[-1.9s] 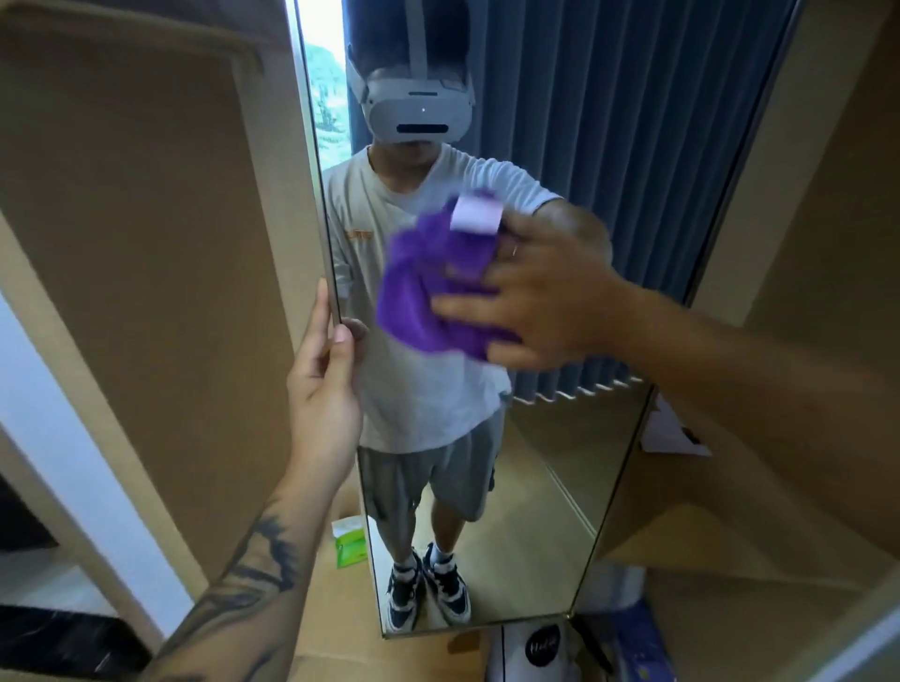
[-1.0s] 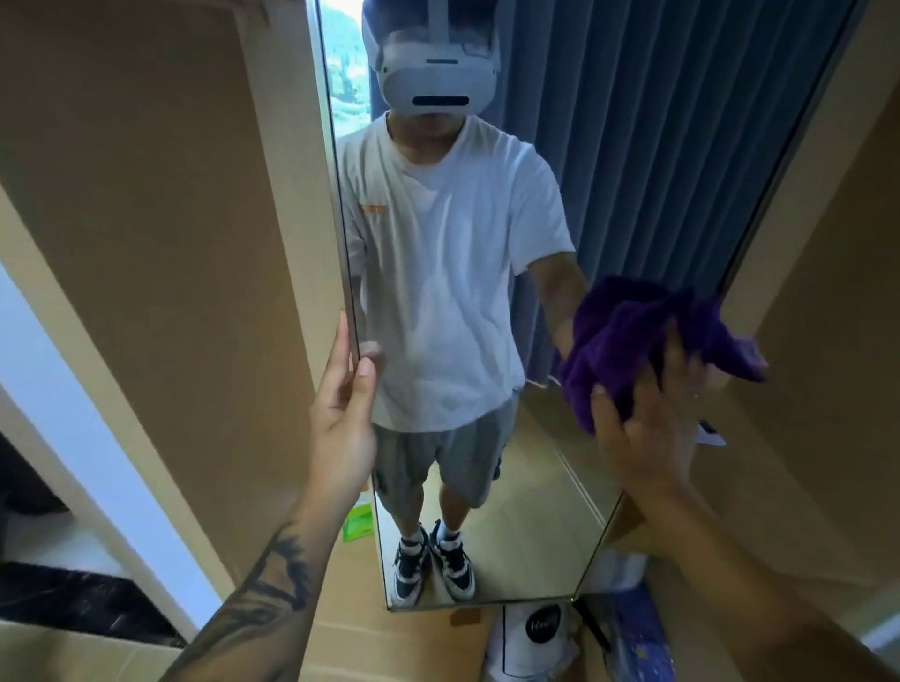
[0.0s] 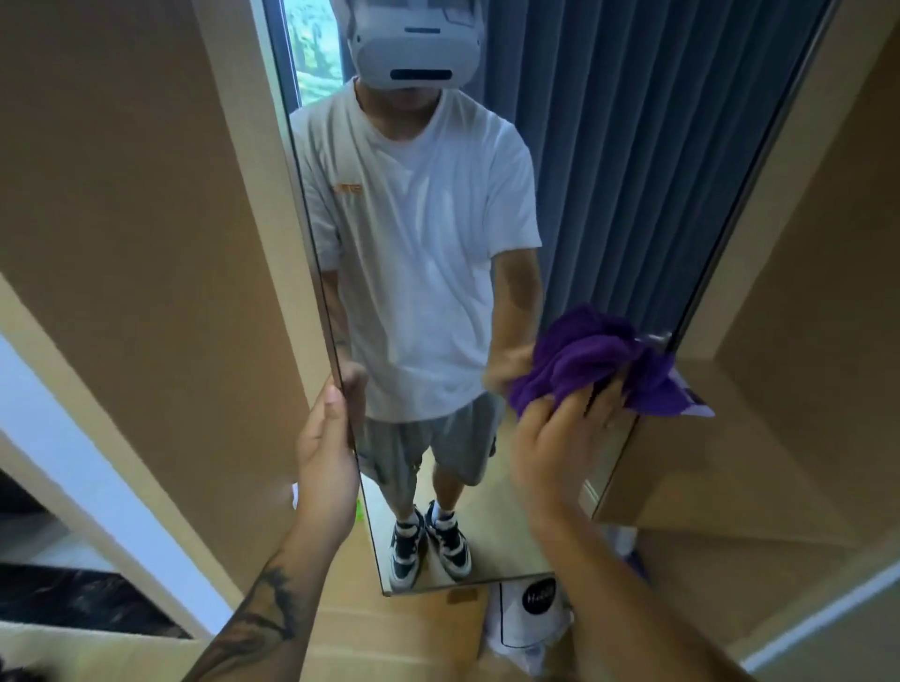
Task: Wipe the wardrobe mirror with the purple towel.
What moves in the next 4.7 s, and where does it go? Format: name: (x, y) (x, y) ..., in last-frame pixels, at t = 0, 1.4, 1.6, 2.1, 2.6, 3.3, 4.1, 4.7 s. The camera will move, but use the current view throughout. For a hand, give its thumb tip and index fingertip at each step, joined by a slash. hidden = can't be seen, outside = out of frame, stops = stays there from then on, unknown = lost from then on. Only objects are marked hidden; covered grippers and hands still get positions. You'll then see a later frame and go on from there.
purple towel: (598, 363) (471, 328) (465, 366) (402, 429) (547, 318) (407, 424) (415, 457) (525, 433)
wardrobe mirror: (509, 253) (514, 255) (517, 256) (522, 254) (518, 261) (505, 285) (499, 305) (488, 313)
left hand: (336, 390)/(359, 369) (335, 390)/(361, 370) (335, 388)/(357, 366) (343, 392)/(361, 372) (335, 394)/(362, 375) (335, 390)/(361, 378) (343, 430)/(373, 417) (346, 424)/(372, 409)
right hand: (551, 396)/(576, 361) (497, 366)/(460, 340) (487, 419)/(452, 401) (422, 471)/(408, 452) (549, 354)/(536, 319) (402, 484)/(373, 450) (442, 521)/(410, 489) (471, 466)/(482, 444)

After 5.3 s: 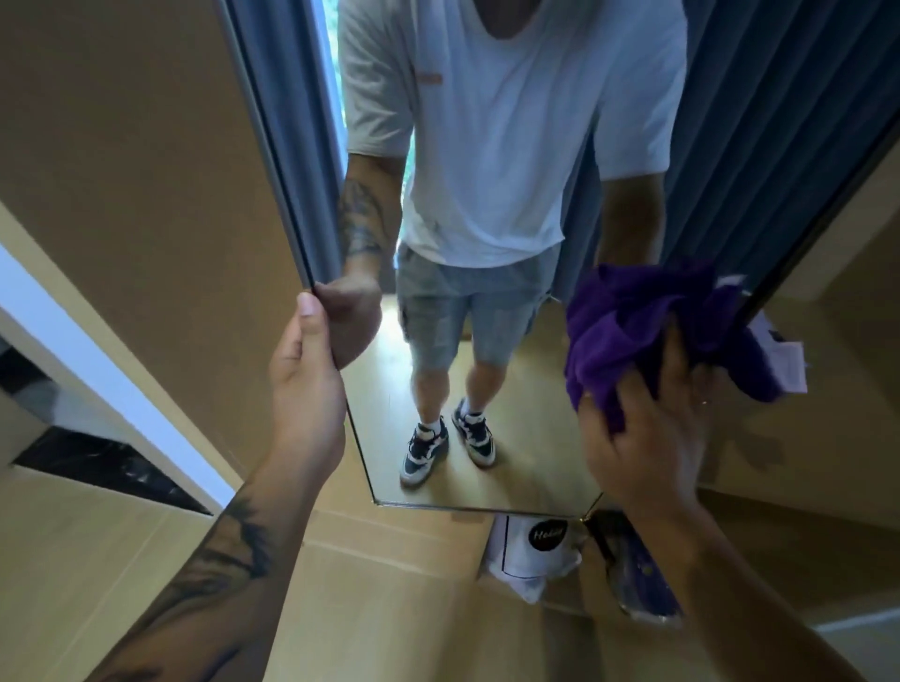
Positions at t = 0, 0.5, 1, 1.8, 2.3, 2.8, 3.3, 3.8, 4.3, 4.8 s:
purple towel: (661, 335) (598, 286) (582, 363) (428, 377) (394, 328) (402, 367) (412, 411) (370, 319) (362, 281) (404, 446)
wardrobe mirror: (541, 190) (518, 256) (513, 299) (504, 337) (505, 333) (504, 342) (487, 386) (500, 366) (501, 361) (494, 365)
left hand: (306, 297)/(349, 286) (322, 321)/(361, 346) (322, 328)/(359, 349) (319, 330)/(351, 333) (326, 324)/(358, 333) (332, 337)/(361, 353) (339, 383)/(352, 397) (327, 383)/(337, 358) (328, 383)/(338, 355) (329, 390)/(356, 364)
right hand: (595, 388)/(607, 346) (557, 366)/(542, 331) (600, 409)/(572, 369) (466, 423)/(433, 381) (431, 376)/(395, 315) (448, 415)/(410, 356) (433, 455)/(416, 418) (365, 346)/(346, 306) (330, 327)/(317, 266) (418, 477)/(392, 445)

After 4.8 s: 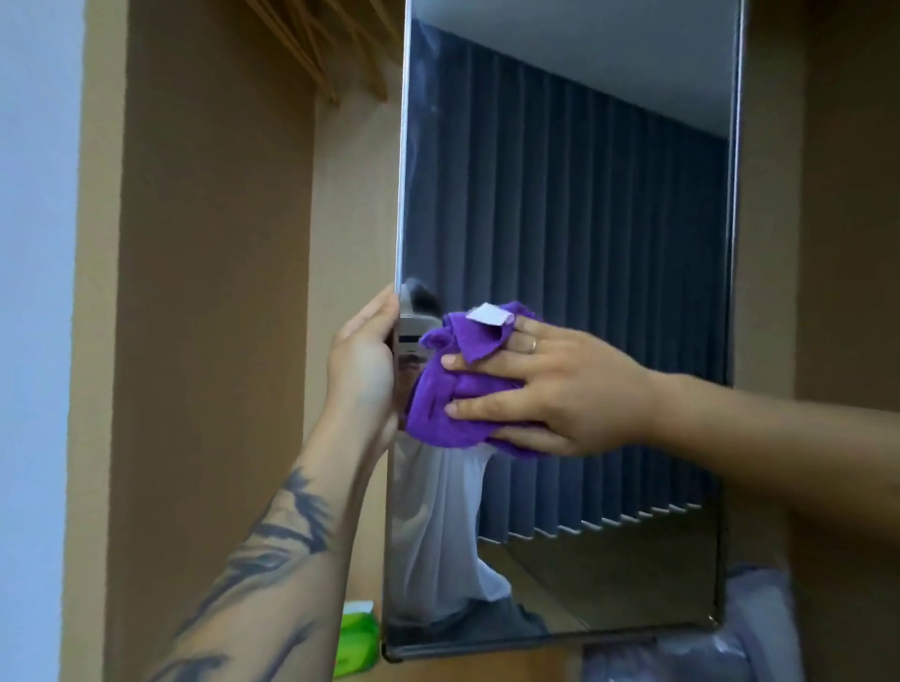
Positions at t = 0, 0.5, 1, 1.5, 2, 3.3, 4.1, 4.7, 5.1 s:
purple towel: (471, 377) (450, 459) (457, 405) (534, 391) (608, 341) (581, 349) (656, 440) (483, 433) (442, 504)
wardrobe mirror: (565, 218) (566, 232) (569, 238) (564, 240) (568, 242) (565, 233) (561, 244) (558, 236) (563, 233)
left hand: (395, 303)/(419, 295) (394, 347)/(420, 331) (389, 357)/(416, 342) (397, 349)/(398, 350) (400, 353)/(433, 361) (360, 355)/(408, 347) (390, 359)/(407, 341) (389, 364)/(411, 341) (359, 384)/(405, 379)
right hand: (489, 423)/(453, 392) (471, 511)/(422, 490) (471, 477)/(422, 449) (546, 463)/(504, 421) (565, 394)/(567, 331) (598, 396)/(562, 339) (609, 482)/(628, 412) (515, 490)/(468, 434) (473, 573)/(422, 526)

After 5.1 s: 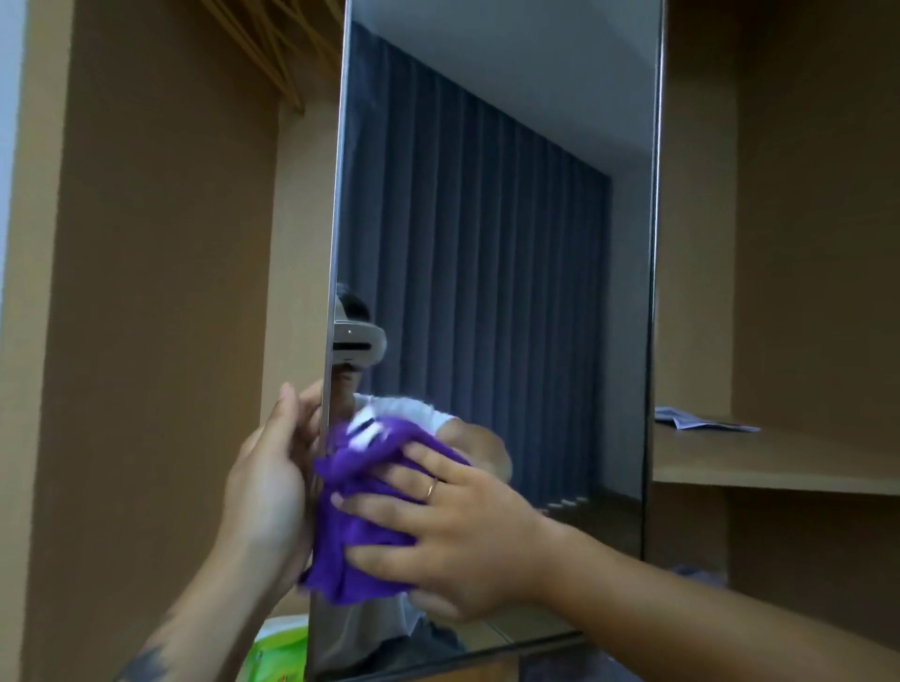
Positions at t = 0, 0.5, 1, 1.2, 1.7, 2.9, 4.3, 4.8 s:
purple towel: (377, 506) (374, 609) (375, 555) (368, 615) (387, 624) (571, 376) (422, 459) (358, 477)
wardrobe mirror: (495, 246) (494, 275) (491, 303) (498, 297) (501, 299) (498, 321) stops
left hand: (293, 387)/(344, 383) (313, 495)/(339, 461) (287, 499)/(339, 485) (313, 501)/(341, 478) (289, 490)/(340, 480) (326, 480)/(339, 510) (334, 491)/(347, 476) (332, 512)/(353, 485)
right hand: (404, 573)/(356, 528) (404, 666)/(358, 638) (392, 652)/(350, 609) (410, 654)/(367, 628) (432, 670)/(381, 648) (565, 441)/(542, 384) (435, 519)/(417, 445) (328, 554)/(327, 473)

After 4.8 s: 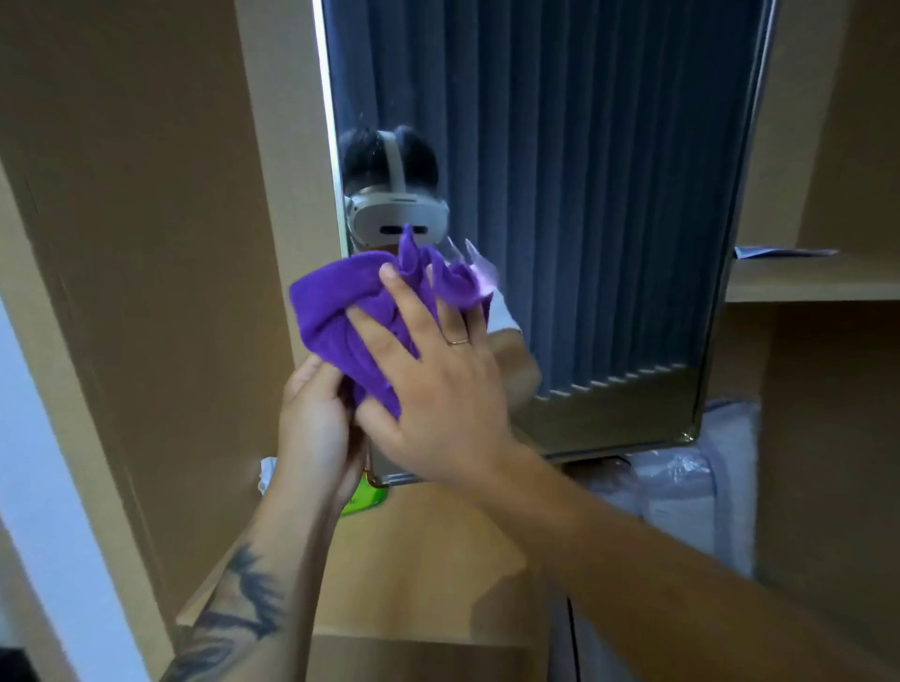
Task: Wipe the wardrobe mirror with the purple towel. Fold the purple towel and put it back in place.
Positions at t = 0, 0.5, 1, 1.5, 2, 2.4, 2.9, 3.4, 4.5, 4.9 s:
purple towel: (387, 312) (514, 298) (646, 365) (609, 393) (409, 404) (599, 274) (662, 213) (652, 271) (580, 414) (578, 194)
wardrobe mirror: (541, 105) (547, 111) (536, 121) (538, 128) (530, 101) (525, 88) (519, 77) (512, 72) (538, 211) (538, 10)
left hand: (363, 350)/(382, 323) (356, 342)/(377, 321) (351, 339)/(373, 315) (352, 342)/(377, 316) (354, 345)/(379, 316) (348, 347)/(370, 311) (352, 337)/(359, 315) (339, 325)/(343, 309) (356, 331)/(384, 339) (422, 152)/(421, 193)
right hand: (366, 390)/(351, 310) (443, 355)/(472, 290) (606, 396)/(625, 360) (587, 444)/(593, 383) (398, 468)/(382, 403) (539, 322)/(545, 285) (615, 237)/(622, 214) (626, 332)/(625, 259) (560, 458)/(559, 380) (574, 207)/(542, 184)

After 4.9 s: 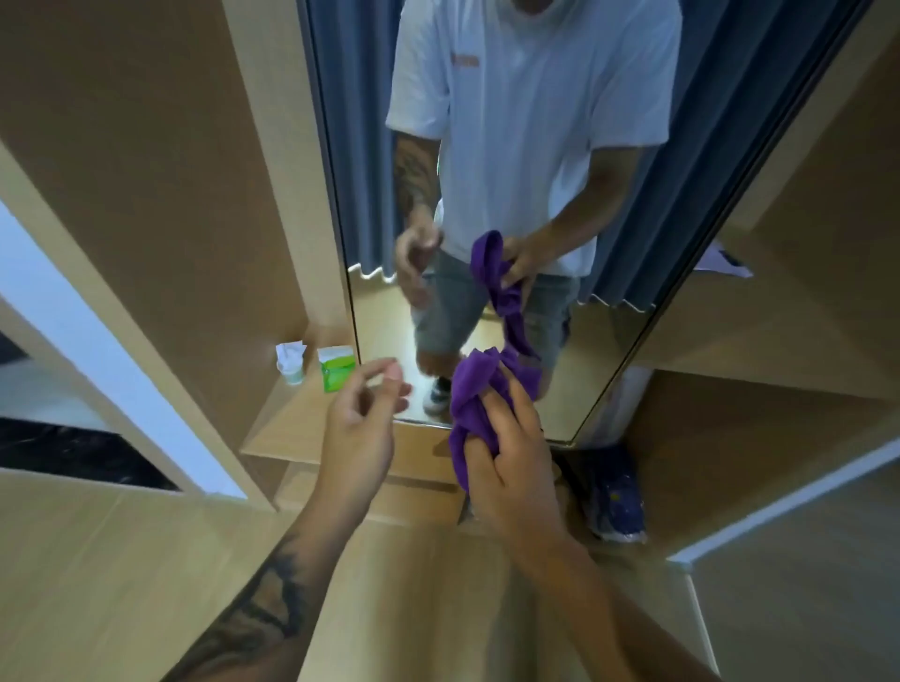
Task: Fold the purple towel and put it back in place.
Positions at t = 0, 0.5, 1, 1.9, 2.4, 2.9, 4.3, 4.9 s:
purple towel: (485, 401) (500, 456) (655, 467) (570, 549) (618, 458) (591, 457) (683, 629) (480, 480)
left hand: (401, 366)/(400, 364) (445, 373)/(481, 419) (587, 330)/(607, 418) (469, 510)/(457, 500) (465, 488)/(462, 560) (349, 406)/(383, 443) (560, 576)/(534, 554) (504, 421)/(531, 427)
right hand: (474, 427)/(474, 369) (496, 526)/(498, 387) (652, 428)/(631, 281) (597, 298)/(588, 339) outside/(802, 161) (872, 271)/(840, 340) (651, 327)/(560, 311) (582, 431)/(585, 490)

